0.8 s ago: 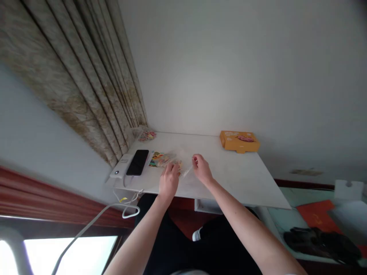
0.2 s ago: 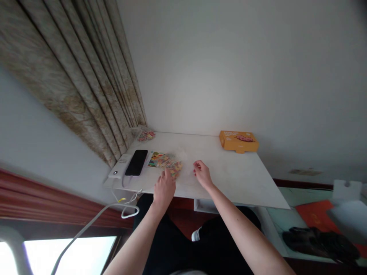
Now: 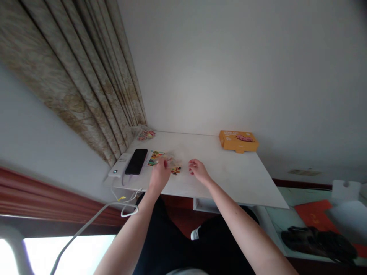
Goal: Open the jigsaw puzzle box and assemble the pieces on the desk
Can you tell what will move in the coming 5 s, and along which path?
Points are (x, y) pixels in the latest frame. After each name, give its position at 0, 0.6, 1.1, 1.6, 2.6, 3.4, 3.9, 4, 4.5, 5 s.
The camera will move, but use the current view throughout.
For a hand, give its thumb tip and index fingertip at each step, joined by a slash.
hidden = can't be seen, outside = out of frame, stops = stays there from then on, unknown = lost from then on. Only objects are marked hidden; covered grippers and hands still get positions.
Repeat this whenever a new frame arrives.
clear plastic bag of puzzle pieces: (177, 165) (187, 156) (197, 162) (207, 164) (145, 125) (144, 137) stops
colorful picture booklet: (157, 158) (157, 158) (157, 158) (157, 158) (157, 158) (157, 158) (163, 161) (163, 160) (170, 156) (195, 165)
left hand: (165, 165)/(168, 166) (183, 148)/(183, 148) (191, 169)/(192, 155) (203, 167)/(210, 157) (157, 123)/(150, 122) (164, 148)/(170, 139) (163, 164)/(171, 153) (163, 164)/(168, 154) (171, 150)/(173, 147) (187, 156)/(184, 156)
right hand: (189, 166)/(188, 165) (200, 143)/(201, 141) (215, 151)/(216, 150) (212, 160)/(211, 160) (212, 162)/(213, 163) (212, 163)/(212, 164) (213, 163)/(212, 164) (213, 163)/(212, 164) (213, 163)/(212, 164) (205, 161)/(199, 164)

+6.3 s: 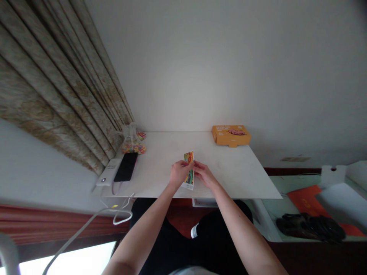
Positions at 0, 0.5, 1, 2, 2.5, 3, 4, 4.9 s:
colorful picture booklet: (189, 169) (187, 165) (181, 163) (183, 168) (183, 165) (179, 164) (185, 163) (159, 162)
left hand: (192, 163)/(189, 167) (188, 166)/(187, 159) (168, 155)/(170, 152) (185, 164)/(185, 165) (171, 163)/(168, 154) (160, 159)/(158, 154) (179, 168)/(177, 166) (155, 167)/(157, 161)
right hand: (192, 168)/(189, 162) (191, 168)/(189, 162) (189, 164)/(188, 165) (186, 170)/(185, 166) (195, 166)/(195, 162) (201, 161)/(201, 156) (195, 160)/(194, 158) (169, 165)/(168, 164)

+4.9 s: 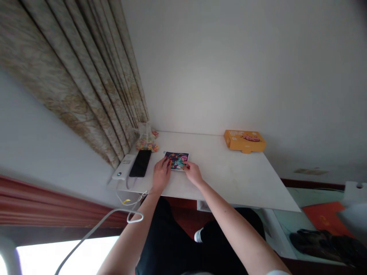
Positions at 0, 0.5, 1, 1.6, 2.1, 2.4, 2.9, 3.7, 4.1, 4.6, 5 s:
colorful picture booklet: (177, 161) (170, 159) (170, 160) (170, 154) stops
orange puzzle box: (245, 141) (245, 141) (245, 141) (245, 141) (245, 141) (245, 141) (245, 141) (245, 141) (244, 146) (242, 155) (231, 167)
left hand: (169, 166)/(170, 160) (172, 169)/(173, 165) (170, 168)/(170, 164) (159, 146)/(158, 145) (150, 141)/(151, 142) (158, 146)/(158, 146) (173, 160)/(171, 154) (202, 168)/(203, 164) (203, 167)/(204, 164) (204, 169)/(207, 163) (212, 176)/(210, 166)
right hand: (181, 165)/(180, 164) (180, 167)/(177, 165) (179, 168)/(178, 164) (182, 170)/(180, 167) (178, 169)/(178, 162) (176, 168)/(178, 159) (179, 168)/(182, 159) (247, 150)/(252, 152) unknown

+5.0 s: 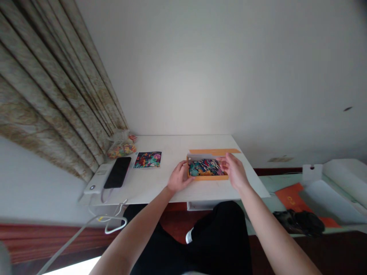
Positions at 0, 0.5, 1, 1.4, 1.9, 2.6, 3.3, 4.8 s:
orange puzzle box: (209, 166) (208, 167) (207, 167) (196, 158) (188, 152) (188, 148) (190, 160) (208, 161)
pile of orange-backed jigsaw pieces: (206, 167) (207, 168) (205, 166) (195, 159) (187, 155) (190, 161) hidden (182, 162)
left hand: (193, 177)/(191, 166) (190, 173)/(193, 168) (190, 162)/(189, 162) (180, 148)/(178, 151) (171, 143)/(170, 146) unknown
right hand: (225, 153)/(223, 158) (218, 151)/(222, 149) (217, 151)/(216, 158) (212, 146)/(213, 154) (203, 141)/(206, 148) (204, 154)/(207, 154) (206, 162)/(206, 150) (221, 150)/(220, 146)

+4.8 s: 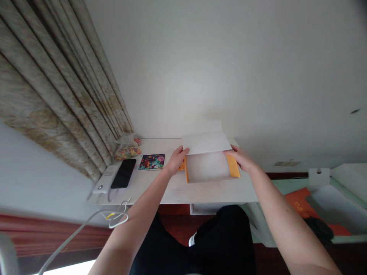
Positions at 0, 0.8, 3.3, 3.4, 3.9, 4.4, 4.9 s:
orange puzzle box: (210, 163) (230, 164) (226, 142) stops
pile of orange-backed jigsaw pieces: (182, 166) (182, 166) (182, 166) (182, 166) (189, 164) (192, 161) (195, 162)
left hand: (191, 148)/(189, 152) (213, 156)/(214, 154) (164, 169)/(162, 164) (167, 170)/(165, 164) (185, 171)/(185, 161) (190, 170)/(189, 162) (182, 153)/(182, 155)
right hand: (223, 152)/(222, 149) (249, 166)/(250, 168) (226, 152)/(230, 155) (221, 156)/(226, 158) (190, 174)/(189, 163) (195, 168)/(194, 160) (194, 166)/(194, 159)

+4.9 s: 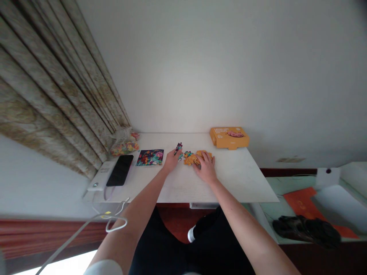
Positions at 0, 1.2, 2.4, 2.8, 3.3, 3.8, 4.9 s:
pile of orange-backed jigsaw pieces: (196, 159) (199, 160) (198, 160) (198, 160) (201, 161) stops
small cluster of jigsaw pieces: (178, 149) (172, 173) (169, 175) stops
blue and purple jigsaw section: hidden hidden (196, 157) (193, 154) (205, 145) (205, 156) (194, 172)
left hand: (182, 149)/(182, 151) (175, 166)/(173, 162) (190, 158)/(191, 158) (186, 155)/(186, 155) (178, 157)/(180, 156) (188, 163)/(191, 161) (193, 174)/(195, 168)
right hand: (194, 163)/(195, 156) (177, 179)/(176, 172) (198, 160)/(194, 158) (199, 157)/(195, 153) (203, 147)/(203, 145) (203, 153)/(207, 152) (205, 172)/(204, 166)

